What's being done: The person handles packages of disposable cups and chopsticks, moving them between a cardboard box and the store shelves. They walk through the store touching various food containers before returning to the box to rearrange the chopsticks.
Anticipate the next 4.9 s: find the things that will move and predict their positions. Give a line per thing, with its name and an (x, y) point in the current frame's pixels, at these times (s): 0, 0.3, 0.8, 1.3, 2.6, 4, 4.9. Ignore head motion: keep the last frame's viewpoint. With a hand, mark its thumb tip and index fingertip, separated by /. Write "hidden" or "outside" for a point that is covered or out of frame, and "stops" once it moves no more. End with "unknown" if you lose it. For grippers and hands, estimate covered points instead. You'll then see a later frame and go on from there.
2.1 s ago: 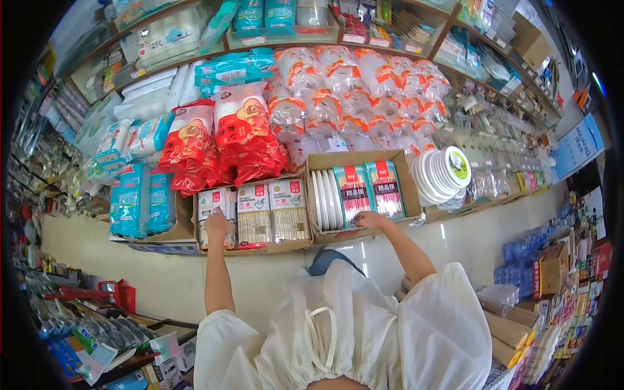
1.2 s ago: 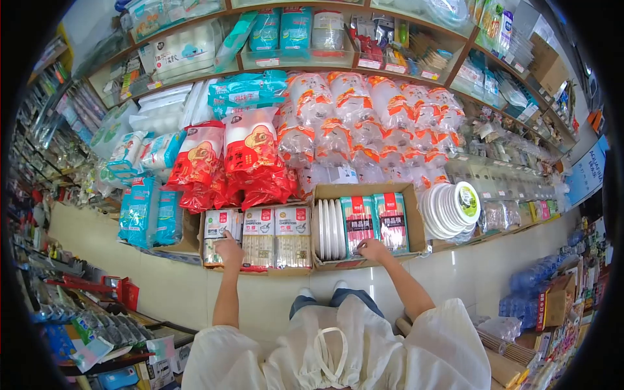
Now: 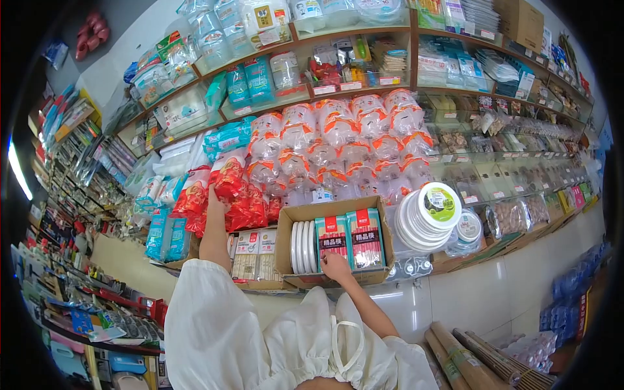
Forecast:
red bag of paper cups: (228, 175) (220, 182) (251, 227) (353, 242) (374, 246) stops
red bag of paper cups: (193, 193) (193, 193) (193, 193) (193, 193) (194, 195) (352, 216) (343, 221)
left hand: (215, 181)/(219, 193) (204, 181)/(208, 187) (223, 244)/(229, 236) (332, 245)/(340, 248) (177, 210)/(194, 217) (318, 218)/(329, 227) (250, 227)/(261, 229)
right hand: (323, 261)/(326, 259) (323, 261)/(325, 258) (325, 261)/(325, 258) (331, 280)/(331, 263) (269, 252)/(269, 245) (300, 263)/(298, 257) (297, 259)/(295, 253)

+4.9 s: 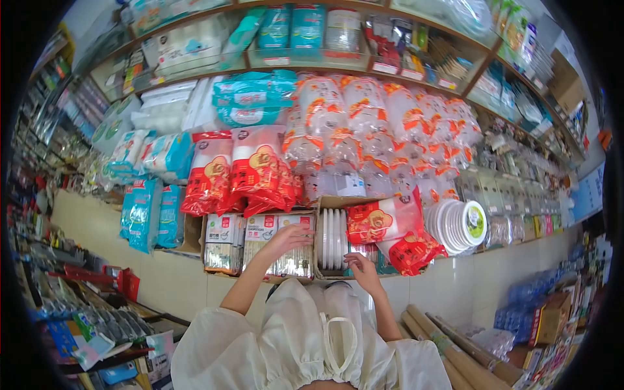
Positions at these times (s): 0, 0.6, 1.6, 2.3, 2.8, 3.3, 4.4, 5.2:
red bag of paper cups: (208, 174) (208, 174) (207, 177) (214, 193) (316, 217) (352, 237) (344, 239) (344, 239)
red bag of paper cups: (257, 166) (257, 166) (257, 166) (257, 166) (257, 166) (257, 166) (245, 171) (312, 223)
left hand: (298, 226)/(308, 227) (197, 205)/(207, 205) (202, 185)/(205, 188) (221, 220)/(191, 218) (299, 251)/(290, 241) (355, 286)/(359, 290) (214, 256)/(221, 251) (252, 250)/(259, 248)
right hand: (352, 264)/(348, 257) (306, 247)/(301, 241) (304, 255)/(299, 247) (328, 264)/(322, 257) (362, 261)/(359, 242) (378, 260)/(382, 247) (236, 191)/(266, 181) (350, 246)/(355, 230)

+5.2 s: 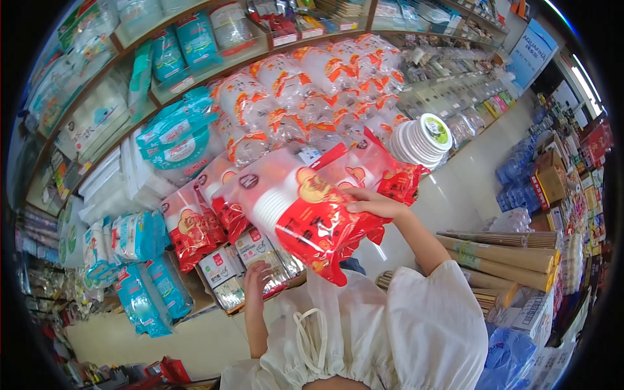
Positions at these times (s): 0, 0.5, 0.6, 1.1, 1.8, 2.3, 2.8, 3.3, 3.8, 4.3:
red bag of paper cups: (297, 210) (373, 176) stops
left hand: (258, 269)/(262, 263) (279, 254)/(283, 249) (278, 254)/(282, 249) (231, 250)/(236, 247) (188, 248)/(197, 245) (191, 258)/(201, 256) (143, 261)/(155, 255) (139, 243)/(152, 240) (200, 250)/(213, 249) (195, 245)/(205, 242)
right hand: (344, 208)/(339, 193) (400, 190)/(405, 184) (403, 186)/(404, 180) (424, 168)/(422, 159) (382, 185)/(377, 178) (361, 189)/(353, 185) (357, 187)/(351, 184) (361, 187)/(355, 184) (340, 201)/(334, 197) (266, 226)/(265, 222)

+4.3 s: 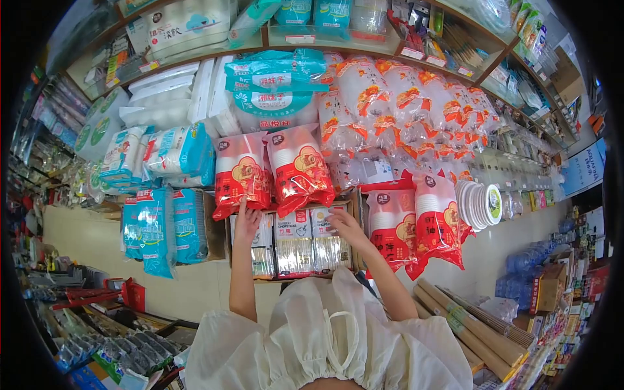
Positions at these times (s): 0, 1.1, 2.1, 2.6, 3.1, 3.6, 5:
red bag of paper cups: (241, 175) (240, 172) (380, 198) (430, 218) (415, 232) (407, 231) (410, 230)
red bag of paper cups: (299, 170) (294, 179) (480, 256) (510, 235) (509, 230) (459, 221) (465, 224)
left hand: (242, 200)/(250, 201) (250, 197)/(253, 197) (402, 248)/(399, 230) (438, 259)/(437, 249) (421, 277)/(423, 272) (416, 275)/(416, 275) (420, 273)/(422, 271)
right hand: (331, 219)/(329, 213) (291, 205)/(286, 213) (512, 271)/(498, 282) (530, 250)/(520, 254) (531, 249)/(522, 250) (469, 254)/(459, 262) (481, 262)/(469, 270)

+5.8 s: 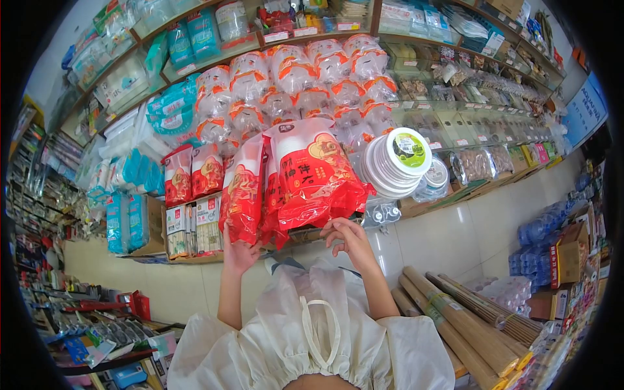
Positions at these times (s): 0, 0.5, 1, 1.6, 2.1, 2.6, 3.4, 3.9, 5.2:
red bag of paper cups: (243, 191) (241, 195) (238, 201) (212, 196) (182, 204) (157, 186) (172, 178) (171, 180) (145, 183)
red bag of paper cups: (312, 174) (302, 174) (297, 170) (292, 155) (290, 154) (289, 154) (291, 155) (284, 156) (162, 150)
left hand: (224, 225)/(252, 228) (230, 230)/(237, 225) (220, 235)/(227, 227) (197, 231)/(194, 218) (168, 233)/(169, 223) (150, 207)/(150, 202) (167, 198)/(169, 198) (165, 207)/(168, 207) (147, 218)/(165, 211)
right hand: (338, 223)/(328, 227) (336, 227)/(327, 228) (341, 224)/(334, 220) (318, 184)/(327, 160) unknown

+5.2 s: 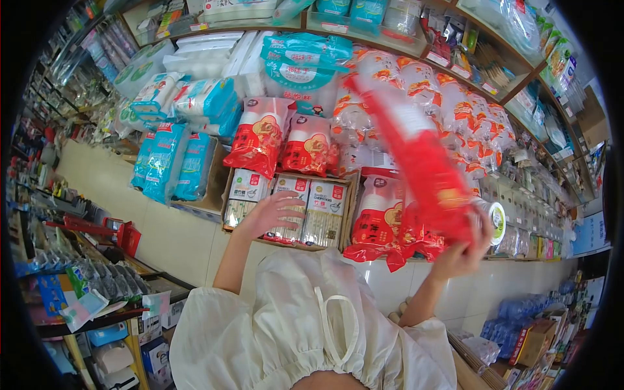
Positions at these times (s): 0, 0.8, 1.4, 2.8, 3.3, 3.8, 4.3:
red bag of paper cups: (419, 156) (288, 171) (302, 141) stops
left hand: (271, 196)/(295, 193) (278, 159)/(277, 151) (296, 138)/(280, 127) (291, 163)/(296, 137) (287, 164)/(290, 140) (250, 163)/(240, 164) (249, 150)/(248, 154)
right hand: (456, 225)/(469, 210) (328, 242)/(322, 233) (332, 252)/(326, 245) (323, 250)/(317, 245) (321, 248)/(317, 243) (329, 247)/(324, 243) (330, 246)/(326, 242)

